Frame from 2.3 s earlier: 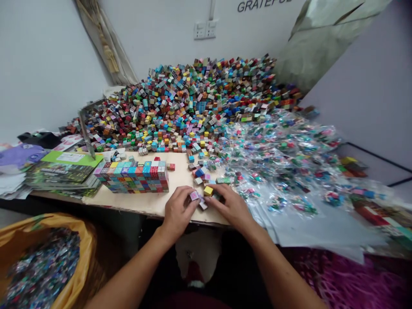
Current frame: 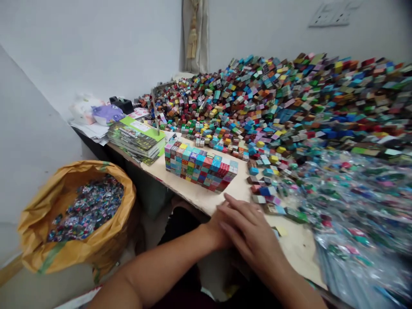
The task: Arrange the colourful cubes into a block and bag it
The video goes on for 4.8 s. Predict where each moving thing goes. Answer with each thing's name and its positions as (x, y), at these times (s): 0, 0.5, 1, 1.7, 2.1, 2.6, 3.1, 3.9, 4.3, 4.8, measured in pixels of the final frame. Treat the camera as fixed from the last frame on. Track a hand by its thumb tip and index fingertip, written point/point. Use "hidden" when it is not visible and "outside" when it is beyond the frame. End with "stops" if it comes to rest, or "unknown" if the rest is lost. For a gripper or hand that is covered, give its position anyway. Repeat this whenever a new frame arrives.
row of colourful cubes: hidden hidden hidden (257, 221) (259, 221) (262, 222) (247, 214) (263, 225) stops
right hand: (227, 222)/(218, 208) (205, 211)/(198, 198) (208, 207)/(201, 193) (246, 213)/(237, 199) (284, 222)/(271, 211) (288, 217)/(273, 208) (255, 206)/(246, 206) (290, 238)/(280, 222) (288, 233)/(279, 215) (287, 219)/(289, 205)

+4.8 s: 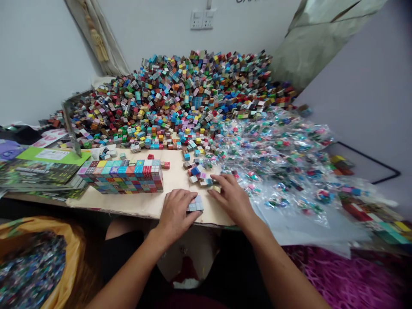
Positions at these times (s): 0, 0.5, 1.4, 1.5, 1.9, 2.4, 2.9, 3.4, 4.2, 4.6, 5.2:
yellow cube: hidden hidden (200, 201) (200, 201) (205, 180) (206, 179) hidden hidden (207, 197) stops
green cube: (219, 181) (214, 179) (220, 205) (219, 210) (219, 211) hidden hidden hidden hidden hidden hidden
lilac cube: (202, 176) (202, 176) (202, 176) (202, 176) (202, 176) (202, 176) (203, 179) (209, 192) (208, 205) (210, 205) hidden
right hand: (211, 189)/(210, 177) (208, 202)/(200, 193) (219, 207)/(210, 195) (212, 211)/(205, 196) (215, 200)/(214, 186) (205, 183)/(202, 170) (204, 180)/(200, 175) (208, 193)/(203, 187) (212, 206)/(204, 193) (213, 206)/(207, 189) (211, 202)/(208, 183)

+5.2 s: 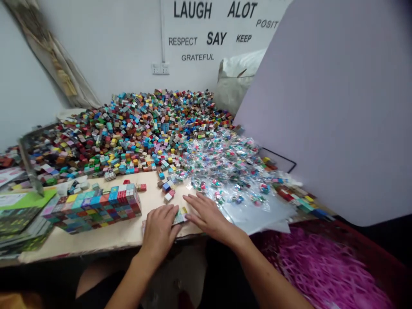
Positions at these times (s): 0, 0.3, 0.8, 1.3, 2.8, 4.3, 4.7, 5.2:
row of colourful cubes: (170, 220) (155, 224) (148, 227) (143, 224) (157, 221) (154, 221) (159, 220) (159, 221)
blue-topped cube: (166, 186) (166, 186) (166, 186) (161, 184) (188, 197) stops
left hand: (177, 224)/(178, 208) (183, 222)/(186, 210) (180, 221)/(179, 204) (179, 217)/(179, 202) (181, 221)/(180, 206) (178, 227)/(178, 207) (125, 243)/(121, 228) (129, 245)/(129, 229)
right hand: (185, 214)/(181, 197) (168, 196)/(168, 189) (179, 210)/(173, 195) (161, 187)/(161, 181) (191, 208)/(188, 202) (185, 219)/(180, 204) (180, 220)/(176, 208) (181, 220)/(176, 207)

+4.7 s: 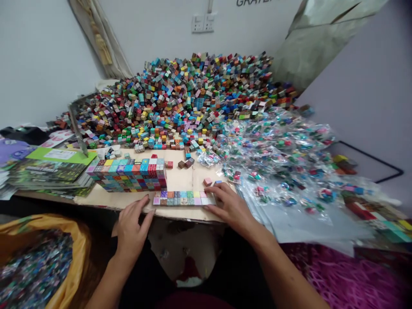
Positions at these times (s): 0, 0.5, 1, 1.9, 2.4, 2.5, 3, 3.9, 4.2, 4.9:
row of colourful cubes: (184, 199) (184, 200) (184, 202) (131, 176) (110, 163) stops
left hand: (151, 212)/(148, 198) (154, 214)/(155, 200) (153, 217)/(153, 203) (79, 204)/(80, 181) (71, 175)/(75, 162) (74, 176)/(79, 162) (76, 176)/(79, 165) (80, 178)/(81, 166) (79, 177)/(80, 166) (130, 212)/(132, 203)
right hand: (206, 204)/(203, 191) (207, 204)/(203, 191) (214, 206)/(208, 187) (179, 183)/(180, 165) (144, 165)/(150, 153) (144, 164)/(150, 153) (144, 165)/(151, 154) (147, 166)/(152, 156) (144, 167)/(149, 155) (203, 184)/(203, 178)

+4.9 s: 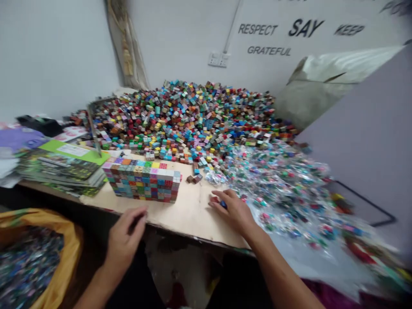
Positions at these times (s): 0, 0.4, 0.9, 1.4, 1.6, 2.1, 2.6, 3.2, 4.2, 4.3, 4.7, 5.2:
blue-topped cube: (223, 204) (221, 207) (179, 172) stops
left hand: (144, 219)/(145, 210) (151, 226)/(157, 218) (146, 229)/(153, 221) (173, 184)/(173, 163) (175, 179)/(175, 168) (175, 178)/(177, 166) (174, 180)/(179, 166) (173, 180)/(178, 165) (195, 236)/(197, 220) (185, 219)/(186, 207) (217, 253)/(220, 244) outside/(264, 286)
right hand: (213, 202)/(212, 195) (211, 203)/(207, 201) (179, 178)/(176, 162) (182, 178)/(183, 167) (181, 178)/(181, 169) (183, 180)/(179, 171) (178, 179)/(182, 162) (181, 183)/(184, 166) (253, 240)/(245, 227) (254, 242)/(245, 227) (275, 249)/(265, 232) (287, 262)/(283, 244)

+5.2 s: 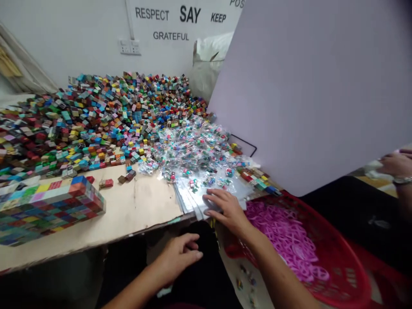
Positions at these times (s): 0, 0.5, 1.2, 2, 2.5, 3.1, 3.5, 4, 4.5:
clear plastic bag: (209, 196) (209, 197) (216, 196) (218, 151) (175, 193) (163, 210) (161, 212) (184, 224) (181, 204)
left hand: (200, 255)/(199, 237) (203, 251)/(206, 241) (209, 194)/(207, 194) (211, 214)/(213, 201) (153, 230)/(161, 218) (151, 250)/(156, 233) (149, 251)/(157, 235) (144, 303)/(155, 293) (158, 196)/(157, 190)
right hand: (206, 211)/(203, 199) (207, 197)/(207, 200) (212, 186)/(211, 188) (244, 108)/(242, 109) (164, 222)/(158, 218) (154, 234)/(150, 228) (157, 238)/(150, 238) (160, 225)/(154, 214) (164, 232)/(154, 220)

